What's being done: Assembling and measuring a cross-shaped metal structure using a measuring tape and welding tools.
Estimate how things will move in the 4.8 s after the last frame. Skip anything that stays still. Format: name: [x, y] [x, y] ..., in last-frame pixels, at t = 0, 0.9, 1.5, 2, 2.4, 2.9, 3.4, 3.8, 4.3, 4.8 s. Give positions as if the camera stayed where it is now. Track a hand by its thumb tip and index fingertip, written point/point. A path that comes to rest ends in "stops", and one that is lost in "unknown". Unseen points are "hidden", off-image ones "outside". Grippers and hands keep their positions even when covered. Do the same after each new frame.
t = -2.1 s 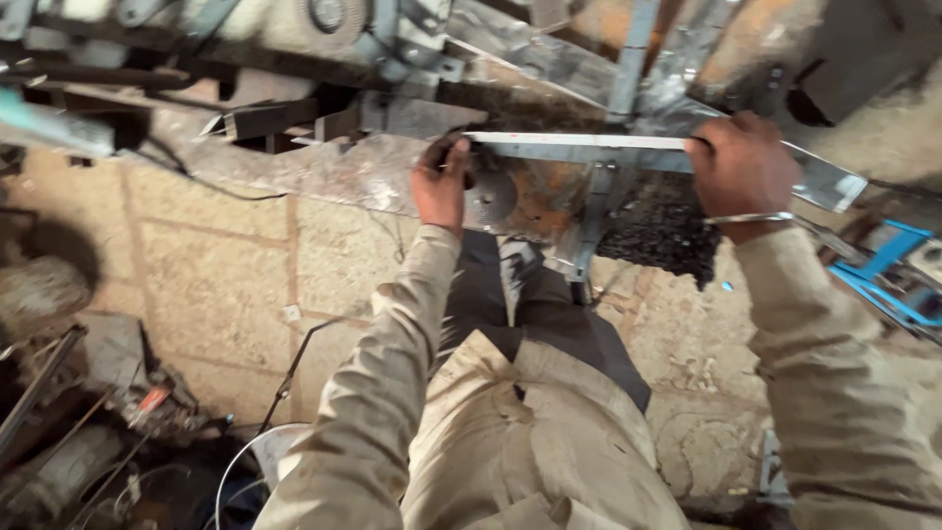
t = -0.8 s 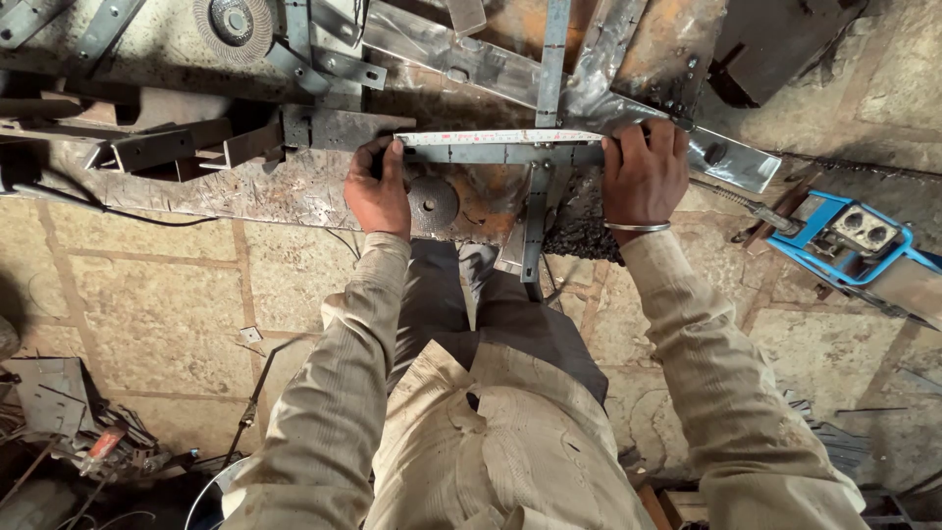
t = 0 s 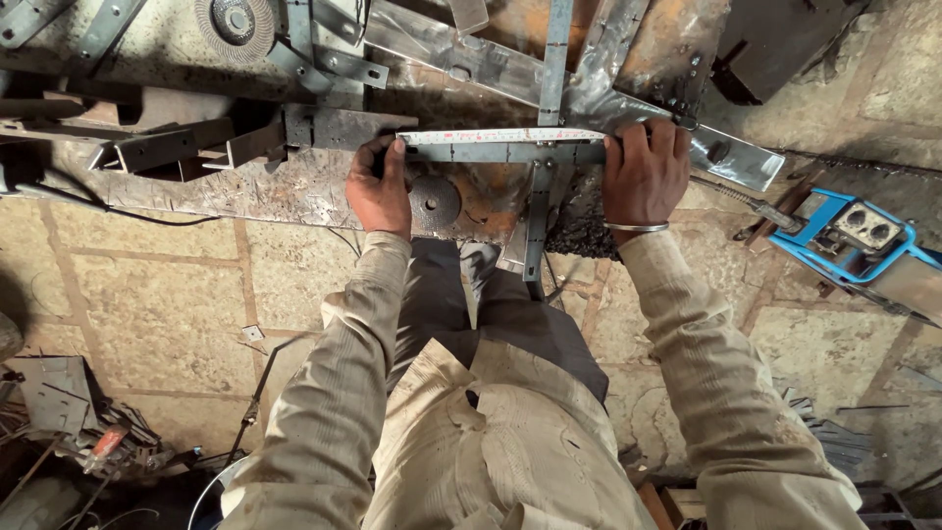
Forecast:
cross of welded flat metal bars: [545, 152] [545, 152] [545, 152] [552, 166] stops
blue and black measuring tape: [508, 134] [496, 176] hidden hidden hidden hidden hidden hidden hidden hidden
left hand: [398, 141]/[398, 141] [381, 162]/[389, 159] [450, 254]/[453, 250] [510, 192]/[513, 165] [482, 254]/[488, 257] [486, 260]/[488, 258] [487, 261]/[487, 255] [486, 260]/[488, 256] [489, 262]/[490, 259] [480, 264]/[484, 259]
right hand: [606, 137]/[623, 139] [588, 186]/[599, 193] [583, 274]/[586, 270] [586, 268]/[586, 264] [582, 274]/[577, 270] [555, 271]/[556, 264] [552, 274]/[553, 268] [549, 274]/[550, 268] [565, 261]/[571, 256] [585, 222]/[601, 201]

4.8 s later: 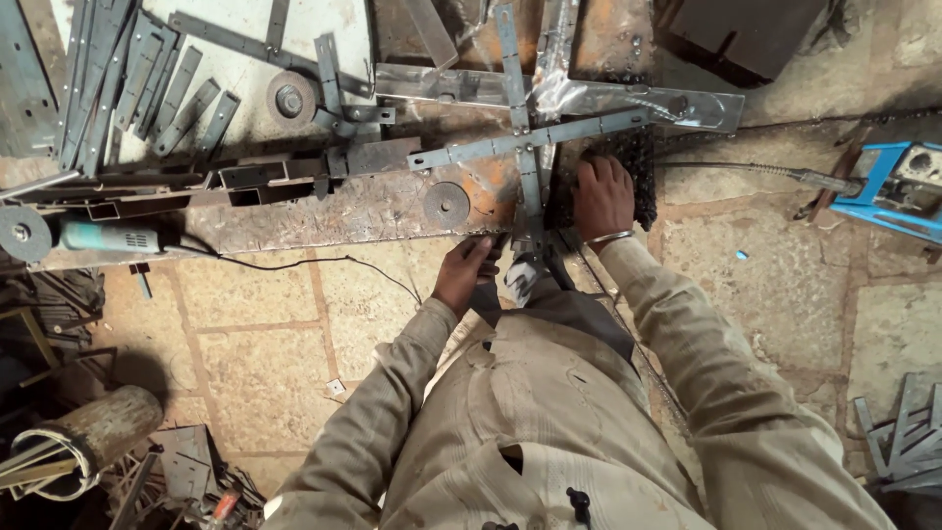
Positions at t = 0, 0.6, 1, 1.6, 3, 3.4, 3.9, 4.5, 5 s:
cross of welded flat metal bars: [523, 141] [523, 141] [526, 144] [525, 118] [532, 121] [532, 122] [532, 131] [533, 125] [517, 155]
left hand: [486, 242]/[493, 242] [498, 238]/[507, 240] [471, 190]/[454, 165] [473, 154]/[439, 142] [462, 178]/[401, 165] [464, 180]/[405, 164] [464, 190]/[405, 173] [466, 186]/[414, 166] [474, 208]/[436, 201]
right hand: [572, 188]/[579, 164] [501, 226]/[512, 180] [548, 224]/[570, 211] [561, 229]/[557, 222] [665, 276]/[613, 266] [684, 270]/[634, 274] [691, 278]/[640, 274] [696, 271]/[630, 266] [575, 267]/[569, 275]

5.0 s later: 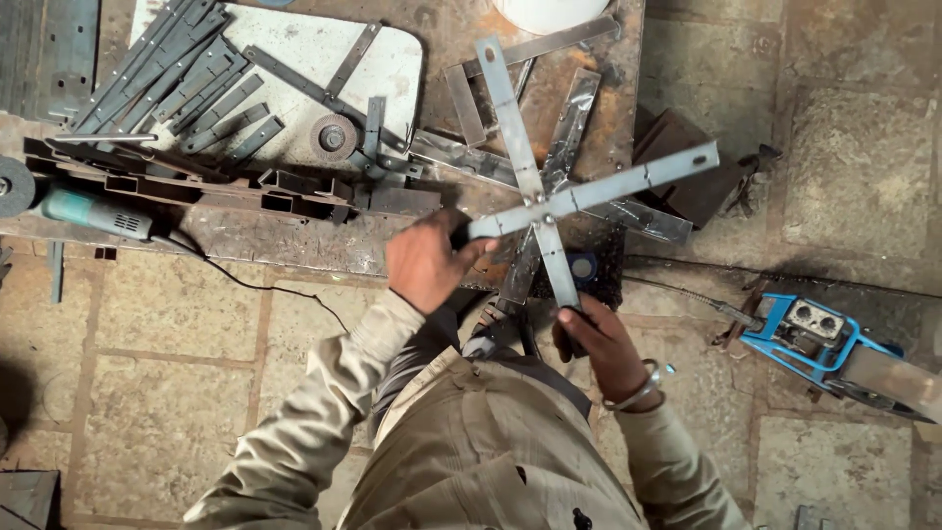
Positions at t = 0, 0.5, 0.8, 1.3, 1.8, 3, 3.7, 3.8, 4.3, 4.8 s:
cross of welded flat metal bars: [537, 212] [525, 245] [508, 237] [452, 277] [453, 298] [523, 241] [447, 232] [418, 219] [231, 205] [190, 83]
steel try square: [461, 91] [461, 91] [461, 91] [461, 91] [461, 91] [461, 91] [461, 91] [461, 91] [461, 91] [502, 80]
left hand: [495, 246]/[462, 235] [464, 266]/[451, 254] [392, 260]/[380, 248] [330, 269]/[334, 283] [335, 269]/[336, 282] [391, 259]/[393, 252] [466, 281]/[475, 294] [437, 270]/[445, 287] [261, 270]/[289, 290] [208, 181]/[243, 202]
right hand: [564, 312]/[556, 321] [529, 303]/[528, 317] [504, 311]/[509, 324] [445, 342]/[441, 355] [442, 360]/[438, 373] [523, 304]/[523, 312] [485, 335]/[474, 322] [504, 329]/[498, 319] [476, 169]/[490, 164] [504, 116]/[503, 119]

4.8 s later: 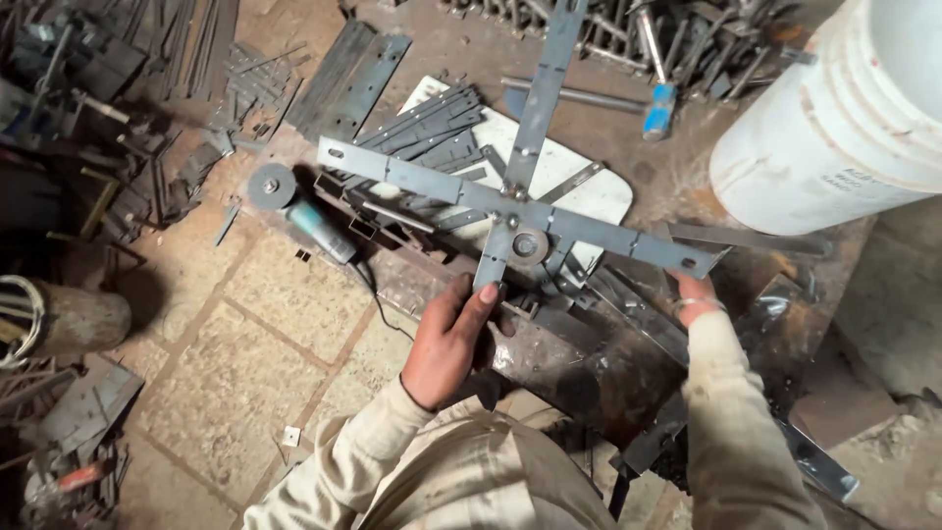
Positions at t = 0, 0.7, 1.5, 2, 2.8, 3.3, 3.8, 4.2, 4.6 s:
cross of welded flat metal bars: [511, 208] [861, 394] outside outside [863, 504] [843, 486] [849, 487] [843, 484] [857, 503]
steel try square: [692, 236] outside outside outside outside outside outside outside outside
left hand: [488, 286]/[497, 306] [772, 484]/[742, 476] outside outside outside outside outside outside outside
right hand: [677, 265]/[673, 265] outside/[787, 493] outside outside outside outside outside outside outside

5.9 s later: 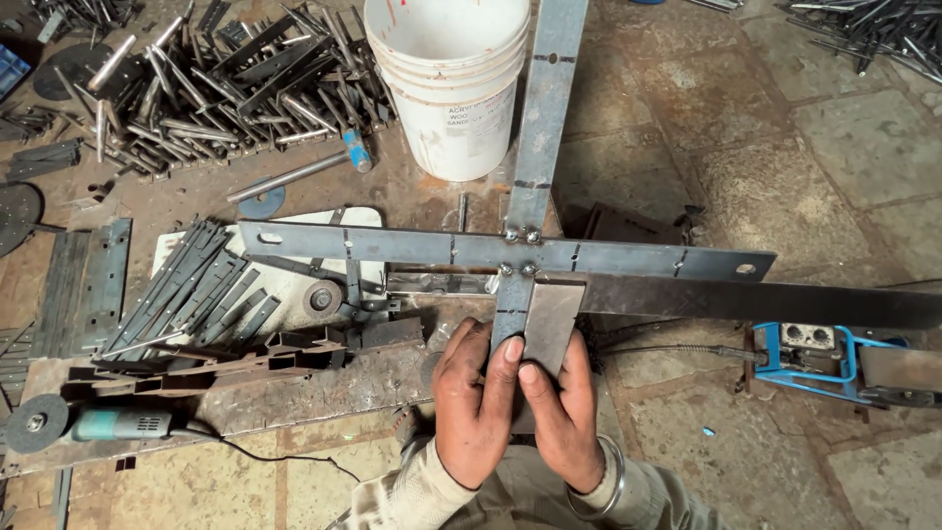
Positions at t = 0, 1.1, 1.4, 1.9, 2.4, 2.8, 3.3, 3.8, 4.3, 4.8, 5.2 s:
cross of welded flat metal bars: [520, 252] [504, 259] [501, 266] [424, 267] [441, 275] [463, 288] [469, 292] [472, 300] [477, 193] [377, 247] [365, 205]
steel try square: [555, 308] [534, 302] [537, 308] [549, 338] [595, 319] [668, 285] [658, 267] [622, 235] [558, 259] [484, 297] [509, 293]
left hand: [514, 342]/[514, 332] [503, 328]/[504, 328] [502, 327]/[502, 329] [441, 319]/[448, 335] [463, 333]/[457, 343] [434, 353]/[418, 344] [421, 350]/[399, 338] [384, 327]/[357, 303] [382, 140]/[384, 112] [447, 308]/[451, 300] [411, 303]/[410, 307]
right hand: [530, 368]/[530, 331] [522, 350]/[517, 332] [531, 352]/[525, 339] [553, 364]/[550, 371] [590, 354]/[585, 356] [645, 330]/[651, 304] [641, 316]/[641, 286] [614, 290]/[612, 254] [521, 314]/[526, 283] [460, 340]/[464, 296] [490, 338]/[494, 307]

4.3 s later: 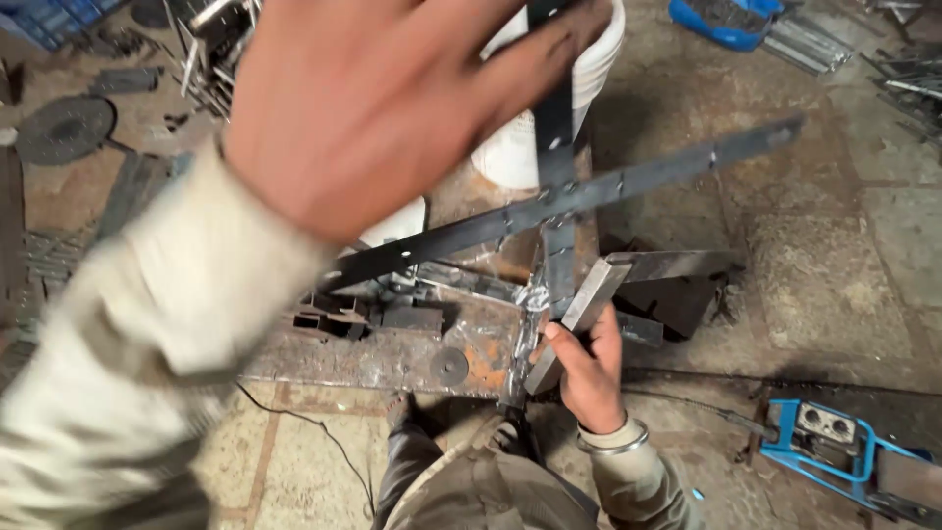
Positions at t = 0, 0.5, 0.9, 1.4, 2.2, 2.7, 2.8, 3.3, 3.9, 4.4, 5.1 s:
cross of welded flat metal bars: [556, 205] [427, 232] [428, 189] [481, 182] [542, 207] [542, 218] [545, 221] [547, 227] [543, 233] [518, 239] [513, 235]
steel try square: [601, 284] [518, 304] [544, 306] [536, 288] [560, 286] [561, 288] [562, 289] [566, 289] [563, 292] [551, 294] [547, 295]
left hand: [479, 135]/[489, 109] [481, 307]/[485, 300] [450, 293]/[446, 297] [480, 288]/[476, 305] [517, 307]/[499, 325] [517, 315]/[498, 333] [518, 316]/[499, 334] [520, 321]/[501, 339] [515, 328]/[494, 347] [502, 332]/[494, 343] [500, 330]/[494, 339]
right hand: [551, 329]/[563, 301] [485, 340]/[498, 298] [514, 345]/[525, 316] [514, 327]/[518, 299] [532, 324]/[536, 299] [536, 325]/[538, 305] [538, 325]/[541, 305] [542, 325]/[546, 304] [538, 326]/[542, 306] [529, 330]/[534, 310] [527, 331]/[532, 314]

